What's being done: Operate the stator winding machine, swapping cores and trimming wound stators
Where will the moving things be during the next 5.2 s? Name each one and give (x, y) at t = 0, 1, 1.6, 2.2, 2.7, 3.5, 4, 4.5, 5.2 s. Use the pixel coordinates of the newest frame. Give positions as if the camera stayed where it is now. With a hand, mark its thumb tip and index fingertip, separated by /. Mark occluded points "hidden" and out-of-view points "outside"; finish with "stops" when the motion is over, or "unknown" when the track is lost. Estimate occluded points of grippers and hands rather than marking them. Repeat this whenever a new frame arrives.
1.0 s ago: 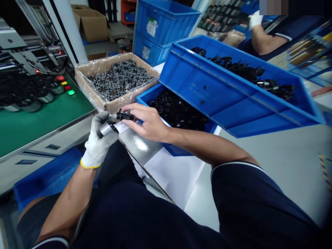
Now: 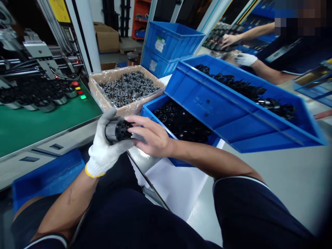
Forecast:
steel stator core: (112, 131) (120, 138) (123, 141) (125, 144) (128, 138) (123, 140) outside hidden hidden
black plastic end cap: (123, 130) (125, 139) (124, 138) (122, 136) (124, 130) (123, 133) hidden hidden hidden
left hand: (132, 142)/(114, 112) (131, 149)/(121, 121) unknown
right hand: (132, 140)/(125, 131) (128, 144)/(121, 132) (134, 139)/(132, 116) (128, 149)/(125, 133) (129, 145)/(125, 129) (128, 145)/(123, 130) (129, 135)/(123, 122) (152, 123)/(151, 121) (157, 116)/(157, 115)

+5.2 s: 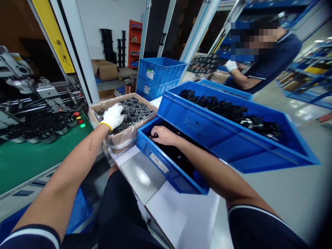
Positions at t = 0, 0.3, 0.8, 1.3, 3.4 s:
steel stator core: (124, 111) (101, 145) (82, 164) (106, 166) (132, 167)
black plastic end cap: hidden (153, 131) (113, 167) (114, 167) (131, 166)
left hand: (125, 116)/(123, 112) (95, 154)/(98, 131) (90, 181)/(79, 150) (118, 178)/(112, 144) (136, 174)/(134, 160)
right hand: (153, 138)/(152, 137) (148, 135)/(151, 133) (110, 179)/(115, 169) (112, 178)/(110, 161) (220, 96)/(218, 92)

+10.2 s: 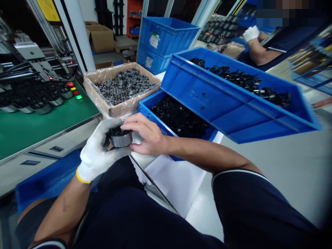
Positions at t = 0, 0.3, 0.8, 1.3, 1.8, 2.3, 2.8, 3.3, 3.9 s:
steel stator core: (121, 139) (119, 137) (17, 121) hidden hidden hidden hidden hidden hidden
black plastic end cap: (120, 131) (117, 128) (12, 117) hidden hidden hidden hidden hidden hidden
steel stator core: hidden hidden hidden hidden hidden (124, 75) (67, 141) (96, 146) (94, 143)
black plastic end cap: hidden hidden hidden hidden hidden hidden (150, 97) (108, 146) (103, 144)
left hand: (126, 148)/(115, 120) (119, 147)/(114, 121) (40, 122)/(21, 124) (11, 103)/outside (120, 88)/(119, 80) (126, 79)/(124, 77) (45, 141)/(73, 125) (80, 143)/(90, 127) (110, 153)/(97, 121)
right hand: (125, 140)/(120, 128) (123, 143)/(119, 129) (121, 144)/(114, 125) (150, 108)/(149, 103) (153, 121)/(152, 124) (151, 116)/(149, 119) (146, 98)/(142, 94) (113, 142)/(105, 138) (110, 151)/(103, 140)

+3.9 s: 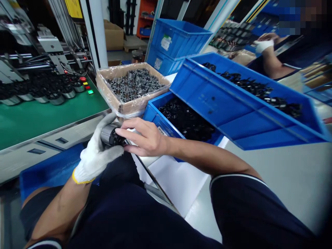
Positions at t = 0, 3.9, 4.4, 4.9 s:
steel stator core: (108, 135) (116, 139) (108, 140) (107, 139)
left hand: (122, 146)/(111, 115) (116, 140)/(125, 125) (109, 142)/(117, 127) (103, 143)/(115, 124)

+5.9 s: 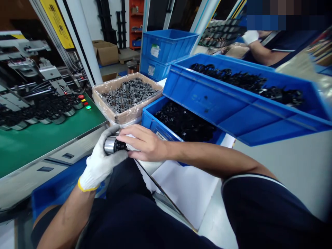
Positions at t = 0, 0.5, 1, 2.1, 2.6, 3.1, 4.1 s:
steel stator core: (110, 145) (119, 129) (118, 127) (125, 143) (121, 144) (30, 127) hidden
black plastic end cap: (120, 145) (122, 133) (124, 123) (123, 135) (119, 137) (27, 124) hidden
left hand: (125, 149)/(117, 128) (124, 133)/(122, 119) (127, 134)/(113, 123) (132, 151)/(118, 125) (127, 150)/(120, 133) (44, 130)/(31, 129) (138, 100)/(138, 97)
right hand: (124, 151)/(117, 140) (122, 158)/(118, 132) (132, 142)/(122, 121) (128, 146)/(124, 133) (127, 145)/(122, 134) (126, 142)/(120, 127) (170, 125)/(167, 126)

